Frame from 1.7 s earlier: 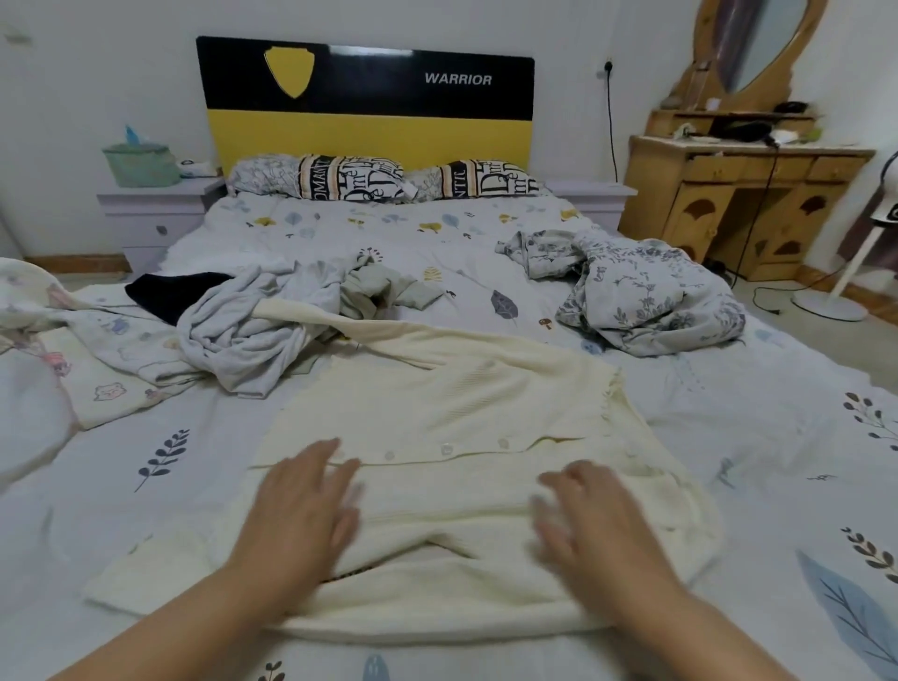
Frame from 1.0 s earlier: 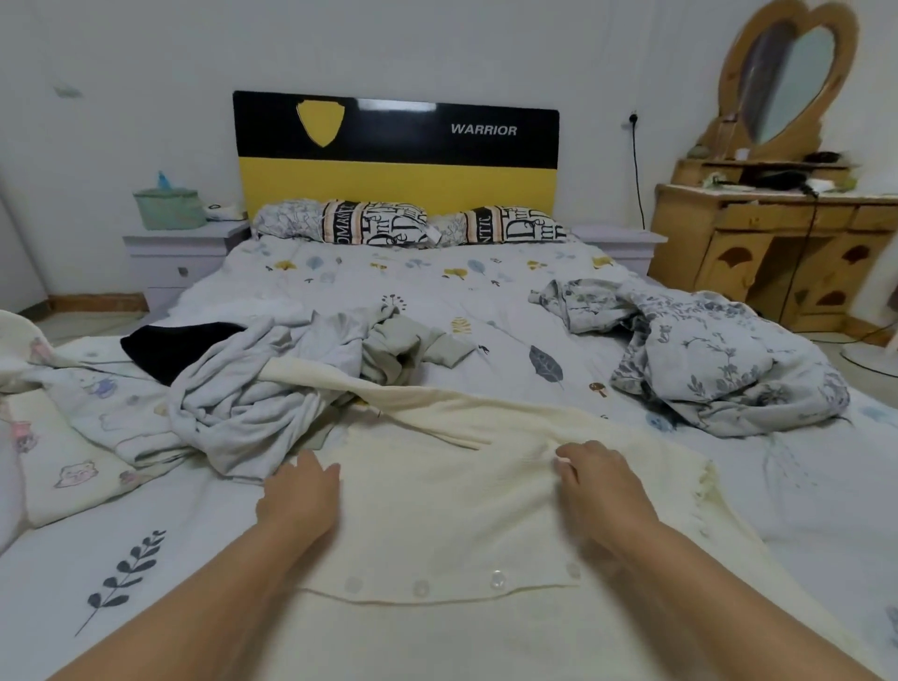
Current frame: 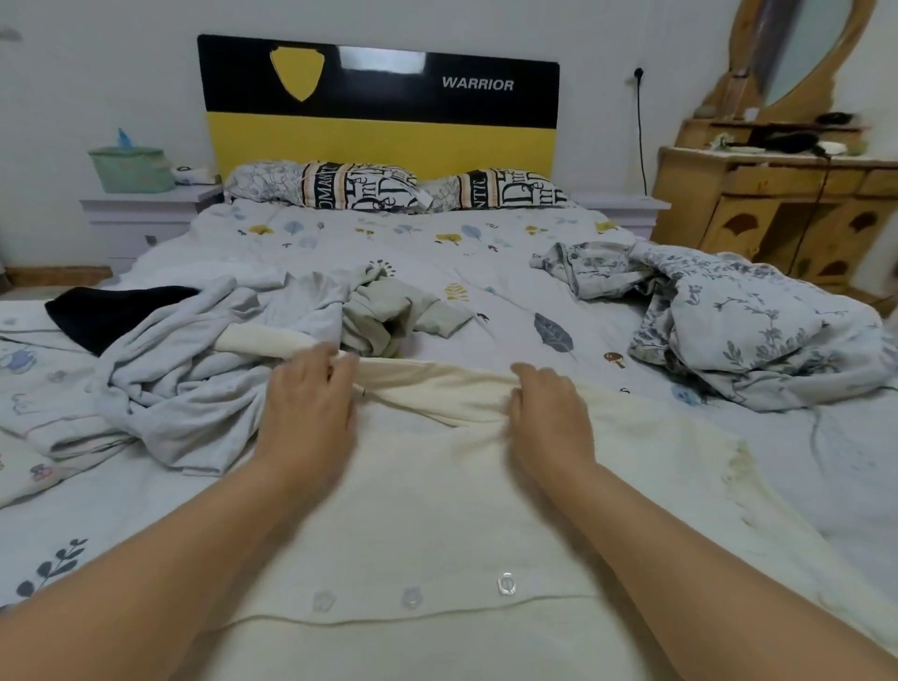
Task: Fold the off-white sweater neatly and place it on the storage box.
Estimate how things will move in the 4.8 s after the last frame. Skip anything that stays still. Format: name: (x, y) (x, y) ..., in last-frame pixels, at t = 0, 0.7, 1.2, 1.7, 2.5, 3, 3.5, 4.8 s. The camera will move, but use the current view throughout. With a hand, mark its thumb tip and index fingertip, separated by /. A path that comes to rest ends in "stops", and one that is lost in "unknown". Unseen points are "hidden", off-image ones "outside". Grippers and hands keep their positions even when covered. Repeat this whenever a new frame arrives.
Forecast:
off-white ribbed sweater: (463, 576) (475, 572) (523, 604) (521, 584) (536, 583) (512, 593) (519, 592) outside
left hand: (338, 403)/(342, 367) (303, 303)/(293, 295) (478, 571)/(423, 596) (446, 531)/(434, 548) (506, 377)/(486, 354) (502, 518)/(507, 459) outside outside
right hand: (520, 384)/(513, 359) (597, 334)/(591, 343) (670, 471)/(680, 475) (648, 423)/(671, 395) (626, 389)/(642, 371) (540, 439)/(567, 400) (441, 661)/(417, 638) outside

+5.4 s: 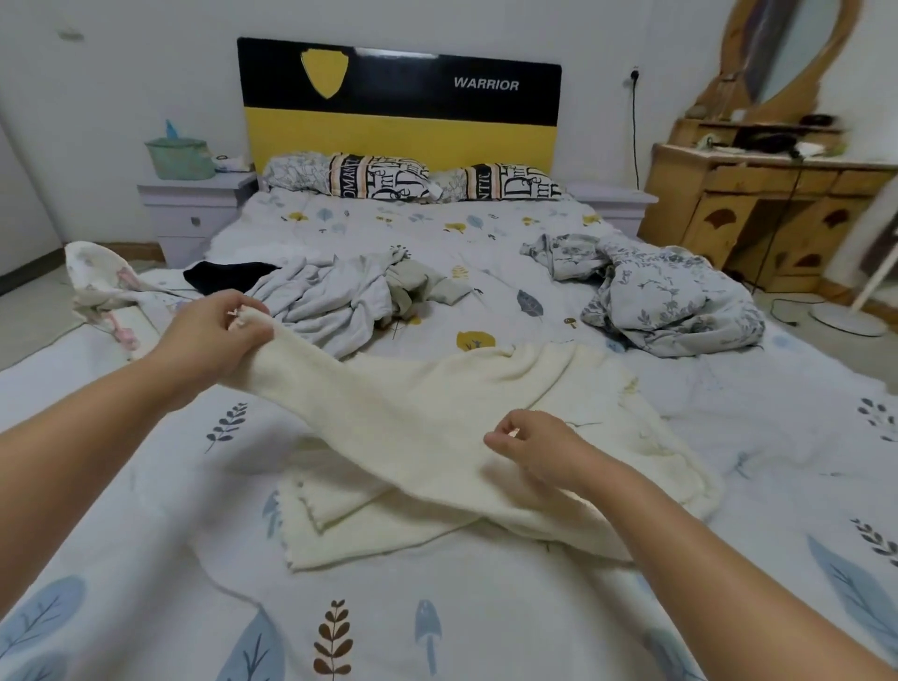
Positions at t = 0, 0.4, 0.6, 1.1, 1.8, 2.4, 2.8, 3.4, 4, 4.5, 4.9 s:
off-white ribbed sweater: (477, 442) (481, 440) (482, 444) (472, 441) (475, 439) (478, 444) (486, 439) (489, 437) (504, 442) (498, 436) (502, 426)
left hand: (268, 320)/(272, 310) (285, 328)/(297, 323) (288, 336)/(299, 332) (308, 352)/(316, 352) (329, 300)/(319, 305) (343, 350)/(328, 334) (431, 390)/(422, 364) (458, 401)/(440, 378) (503, 419)/(491, 386) (559, 401)/(554, 367) (624, 380)/(625, 355)
right hand: (482, 432)/(492, 441) (554, 486)/(571, 488) (572, 472)/(596, 471) (588, 461)/(608, 460) (598, 413)/(620, 439) (613, 429)/(620, 437) (541, 436)/(548, 401) (553, 470)/(572, 464) (540, 433)/(562, 406) (683, 446)/(700, 439) (660, 498)/(694, 504)

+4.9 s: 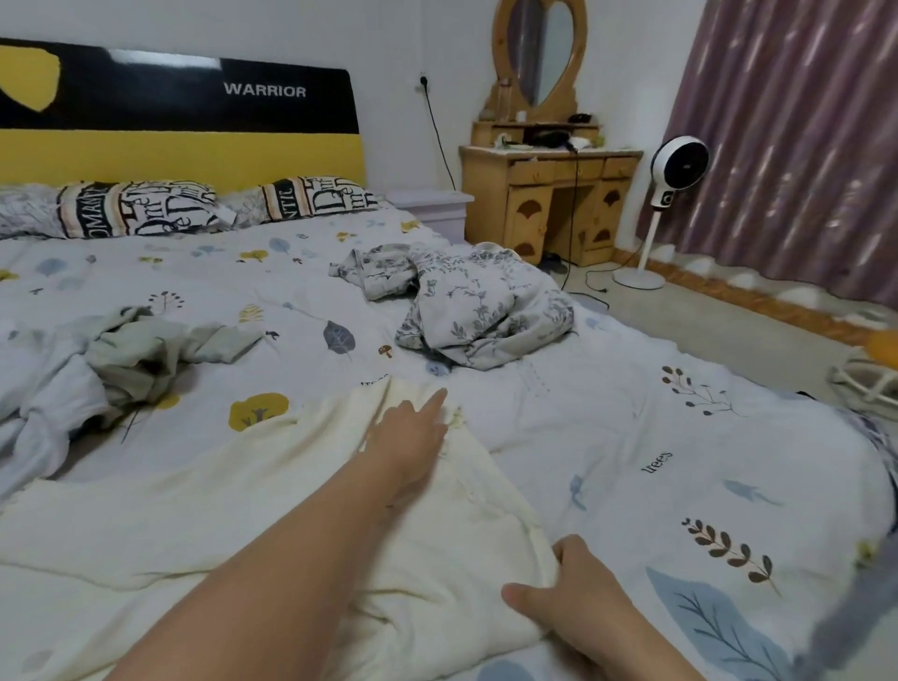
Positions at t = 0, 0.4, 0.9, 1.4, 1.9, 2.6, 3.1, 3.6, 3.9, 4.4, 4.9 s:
off-white ribbed sweater: (288, 541) (292, 529) (258, 569) (178, 593) (112, 631) (136, 622) (136, 622) (136, 622) (99, 648) (74, 623) (84, 492)
left hand: (441, 418)/(440, 383) (453, 390)/(438, 414) (312, 382)/(318, 363) (102, 423)/(128, 398) outside (68, 578)/(111, 496) (40, 626)/(92, 525) outside outside outside outside
right hand: (498, 581)/(541, 565) (498, 577)/(544, 555) (440, 529)/(434, 476) outside outside (135, 588)/(163, 506) (147, 558)/(167, 490) (263, 612)/(184, 560) (217, 671)/(96, 667) (199, 627)/(173, 593) (159, 382)/(188, 413)

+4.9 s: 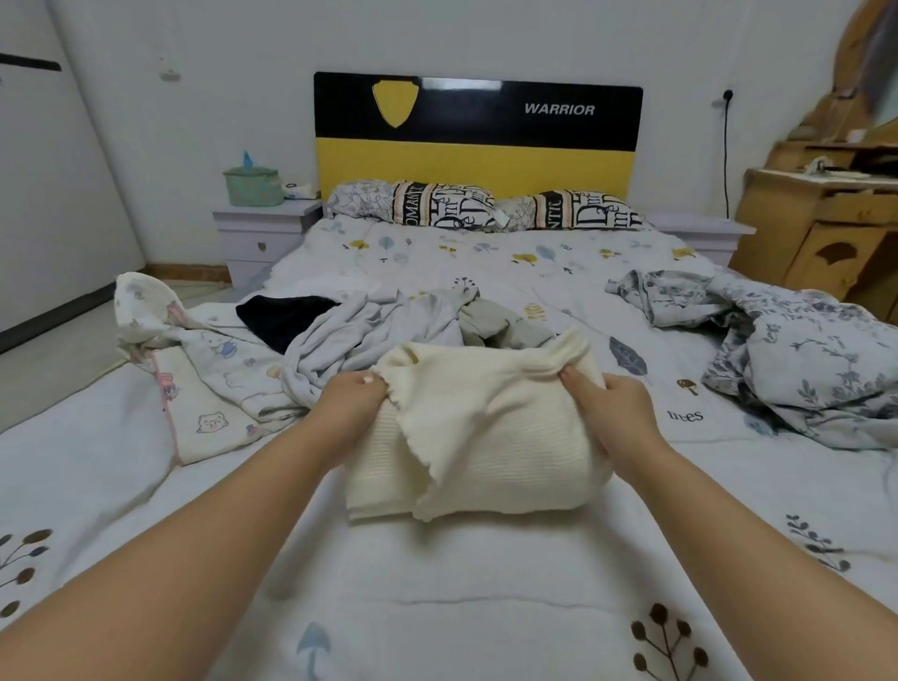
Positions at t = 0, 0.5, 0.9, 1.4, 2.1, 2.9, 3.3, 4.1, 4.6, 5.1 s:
off-white ribbed sweater: (481, 433) (497, 441) (492, 443) (488, 453) (487, 441) (472, 448) (356, 501) (69, 408) outside outside
left hand: (385, 381)/(393, 397) (521, 406)/(519, 366) (491, 429)/(482, 404) (484, 418)/(478, 387) (426, 410)/(379, 436) (395, 440)/(382, 416) (211, 510)/(216, 479) outside outside unknown
right hand: (562, 366)/(578, 399) (547, 367)/(572, 370) (561, 372)/(588, 361) (509, 409)/(514, 392) (540, 414)/(556, 442) (520, 415)/(530, 415) (420, 451)/(423, 447) (92, 341)/(106, 359) outside outside

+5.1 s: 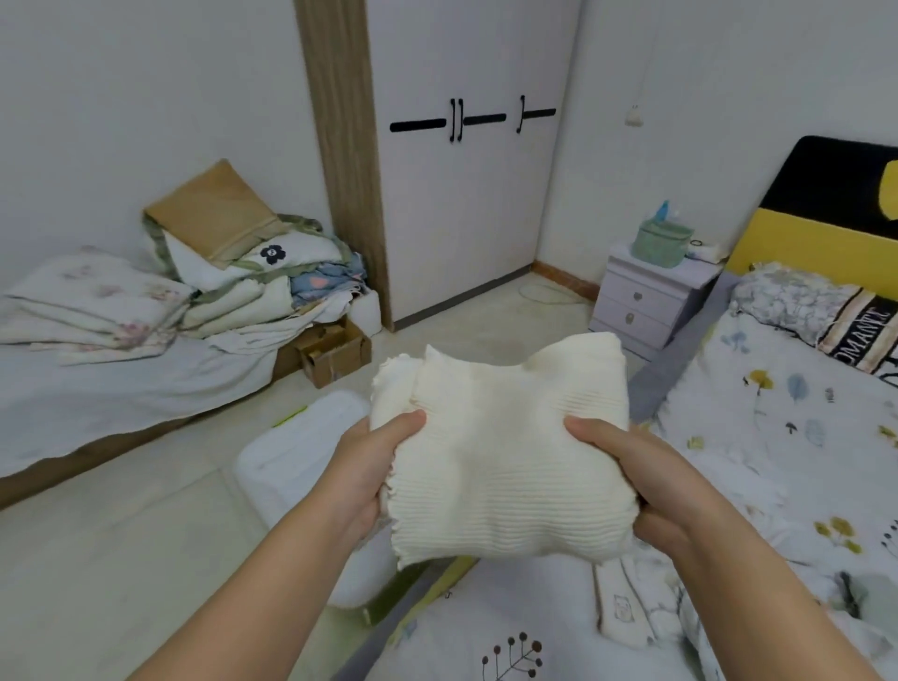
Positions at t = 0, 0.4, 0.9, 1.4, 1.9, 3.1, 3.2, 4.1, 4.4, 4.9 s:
off-white ribbed sweater: (502, 454) (330, 395) (235, 353) (259, 333) (269, 353) (300, 428) stops
left hand: (426, 415)/(428, 411) (266, 371)/(272, 368) (186, 340)/(195, 340) (224, 326)/(225, 335) (244, 363)/(244, 362) (297, 435)/(295, 425) (298, 437)/(295, 426) (283, 364)/(287, 366) (270, 335)/(267, 339) (301, 303)/(299, 307)
right hand: (562, 421)/(549, 414) (371, 365)/(366, 364) (259, 325)/(271, 327) (281, 313)/(282, 315) (288, 335)/(290, 338) (304, 416)/(313, 400) (304, 418)/(313, 401) (301, 373)/(300, 375) (296, 354)/(298, 357) (321, 336)/(332, 340)

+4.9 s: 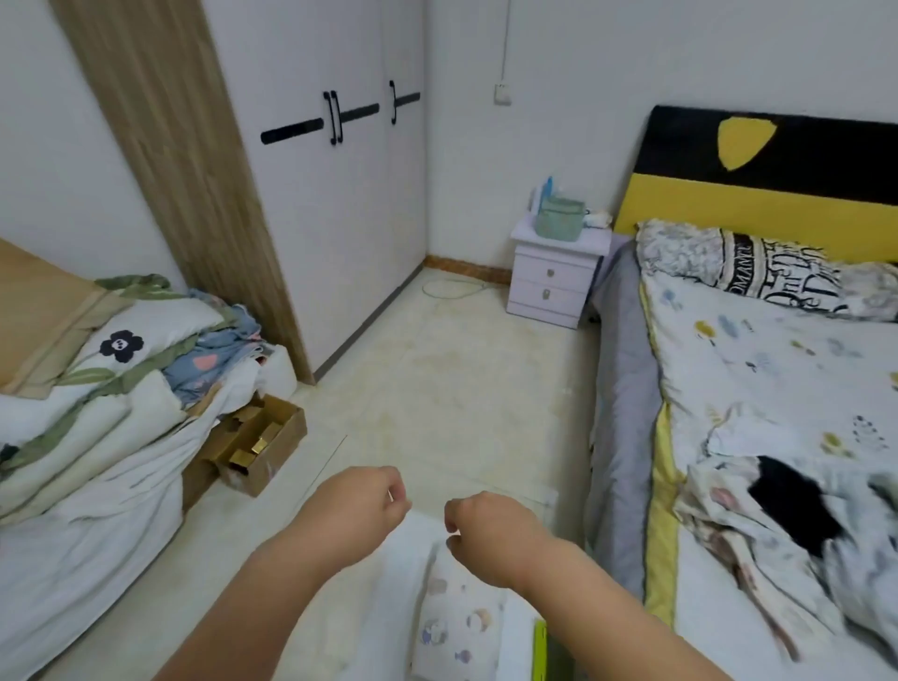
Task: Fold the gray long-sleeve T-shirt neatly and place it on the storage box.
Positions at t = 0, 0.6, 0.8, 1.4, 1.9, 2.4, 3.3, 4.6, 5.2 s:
light gray long-sleeve T-shirt: (867, 562) (867, 562) (867, 562) (867, 562) (867, 562) (867, 562) (867, 562) outside outside
left hand: (409, 488)/(405, 496) outside/(895, 642) outside outside outside outside outside outside outside
right hand: (453, 522)/(453, 513) outside outside outside outside outside outside outside outside

